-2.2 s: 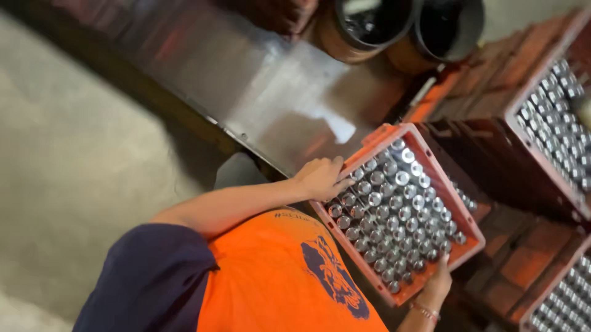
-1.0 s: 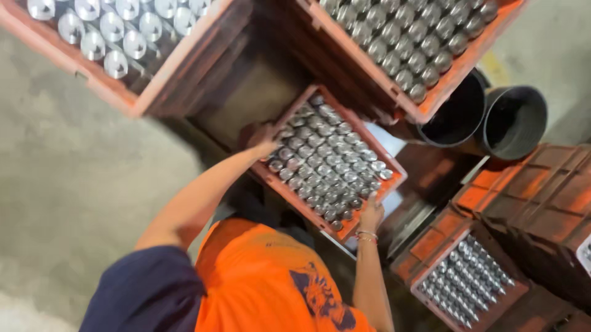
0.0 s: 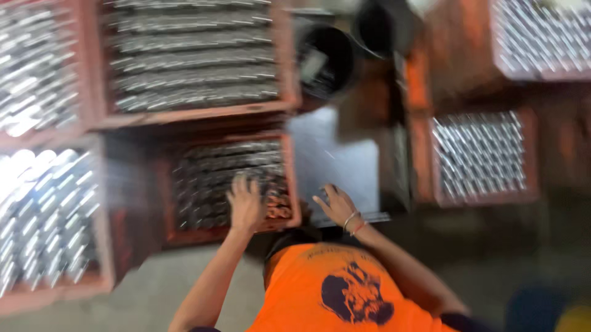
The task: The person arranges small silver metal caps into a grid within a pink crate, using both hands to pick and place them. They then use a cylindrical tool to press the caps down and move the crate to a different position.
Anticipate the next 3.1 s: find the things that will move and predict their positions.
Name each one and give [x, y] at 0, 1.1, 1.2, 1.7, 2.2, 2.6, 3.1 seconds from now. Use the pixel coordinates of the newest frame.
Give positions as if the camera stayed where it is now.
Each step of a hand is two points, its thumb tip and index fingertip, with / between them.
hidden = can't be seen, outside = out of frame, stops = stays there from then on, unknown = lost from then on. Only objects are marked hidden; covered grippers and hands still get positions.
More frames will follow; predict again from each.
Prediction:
left hand: [267, 193]/[255, 176] [445, 139]/[435, 130] [441, 133]/[432, 122] [417, 43]/[412, 42] [403, 44]/[392, 44] [404, 61]/[396, 52] [401, 37]/[393, 38]
right hand: [313, 195]/[322, 185] [521, 165]/[522, 171] [519, 164]/[521, 171] [514, 157]/[519, 161] unknown

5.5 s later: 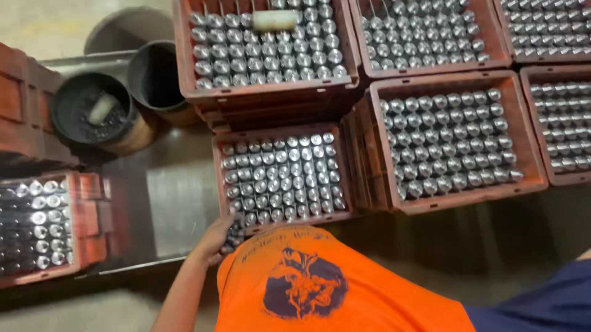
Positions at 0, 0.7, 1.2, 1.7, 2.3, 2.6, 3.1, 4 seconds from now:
handful of small dark metal caps: [233, 235] [229, 229] [230, 227] [231, 227] [126, 230] [134, 220] [143, 233] [255, 230]
left hand: [231, 212]/[241, 221] [230, 202]/[237, 216] [233, 199]/[236, 220] [232, 198]/[237, 219] [108, 206]/[136, 228] [101, 204]/[140, 224] [122, 215]/[154, 236] [257, 208]/[267, 225]

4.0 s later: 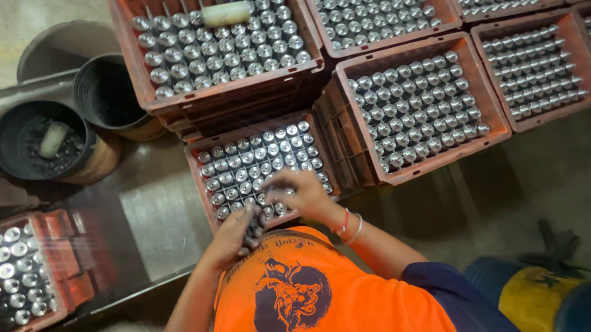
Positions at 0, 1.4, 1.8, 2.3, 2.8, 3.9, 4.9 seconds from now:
handful of small dark metal caps: [253, 231] [202, 246] [204, 237] [212, 227] [210, 238] [224, 238] [231, 232]
left hand: [251, 208]/[264, 223] [203, 227]/[215, 228] [201, 219]/[214, 218] [204, 206]/[212, 208] [210, 217]/[215, 225] [218, 218]/[232, 222] [233, 219]/[239, 216]
right hand: [271, 195]/[269, 184] [200, 154]/[200, 155] [199, 155]/[201, 154] [201, 210]/[198, 205] [214, 151]/[214, 151] [210, 152]/[211, 152] [204, 167]/[199, 162]

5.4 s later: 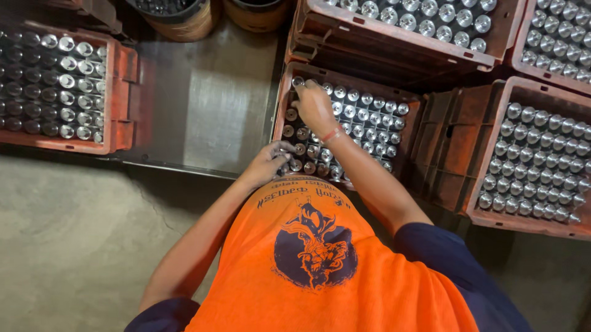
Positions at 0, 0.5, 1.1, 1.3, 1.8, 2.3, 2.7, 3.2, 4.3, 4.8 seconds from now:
handful of small dark metal caps: [282, 164] [288, 164] [279, 170] [278, 166] [280, 170] [279, 169] [286, 161] [291, 162] [282, 173] [267, 180]
left hand: [291, 154]/[295, 150] [296, 155]/[294, 146] [283, 165]/[294, 164] [288, 160]/[289, 156] [288, 159]/[289, 161] [283, 161]/[292, 161] [291, 152]/[291, 137] [297, 164]/[291, 142] [288, 162]/[288, 161] [268, 173]/[276, 174]
right hand: [294, 99]/[295, 90] [296, 165]/[288, 151] [308, 102]/[308, 102] [301, 106]/[306, 96] [294, 138]/[293, 130] [288, 109]/[288, 109] [286, 158]/[282, 149] [301, 144]/[300, 137] [290, 171]/[285, 163] [291, 132]/[290, 130]

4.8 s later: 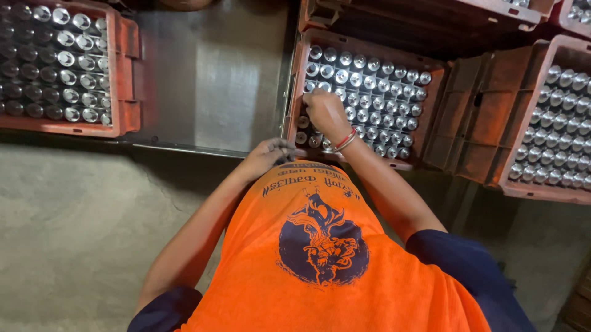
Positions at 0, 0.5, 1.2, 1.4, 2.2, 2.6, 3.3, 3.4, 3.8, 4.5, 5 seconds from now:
handful of small dark metal caps: [284, 157] [283, 152] [278, 161] [285, 159] [299, 169] [292, 168] [294, 163] [291, 164] [275, 166] [292, 154] [274, 166]
left hand: [284, 150]/[293, 150] [292, 136]/[291, 143] [281, 154]/[288, 157] [293, 147]/[295, 157] [297, 149]/[308, 152] [293, 149]/[293, 164] [303, 154]/[299, 165] [299, 154]/[300, 163] [281, 155]/[284, 160] [302, 131]/[301, 146] [276, 164]/[284, 162]
right hand: [308, 105]/[307, 103] [296, 141]/[300, 126] [321, 108]/[322, 106] [317, 107]/[323, 104] [308, 167]/[306, 157] [308, 124]/[306, 119] [303, 162]/[299, 149] [308, 155]/[307, 144] [317, 130]/[317, 125] [298, 148]/[304, 135] [305, 142]/[303, 140]

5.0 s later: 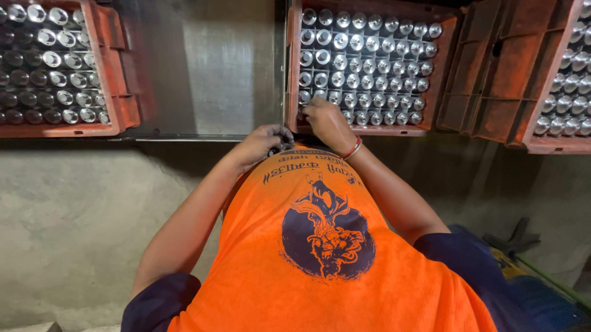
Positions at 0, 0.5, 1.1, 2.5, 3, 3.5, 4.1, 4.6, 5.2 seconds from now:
handful of small dark metal caps: [280, 145] [284, 140] [299, 138] [299, 137] [291, 119] [286, 106] [298, 99] [293, 102] [301, 86]
left hand: [281, 142]/[290, 139] [291, 135]/[294, 133] [304, 117]/[312, 124] [301, 120]/[300, 113] [301, 102]/[306, 104] [293, 85]/[297, 99] [310, 80]/[308, 97] [301, 83]/[311, 80] [314, 78]/[316, 78]
right hand: [308, 116]/[306, 114] [303, 114]/[306, 106] [308, 133]/[309, 125] [311, 129]/[307, 116] [345, 16]/[343, 7] [331, 14]/[344, 7] [320, 83]/[316, 62] [342, 36]/[339, 35] [336, 33]/[339, 21]

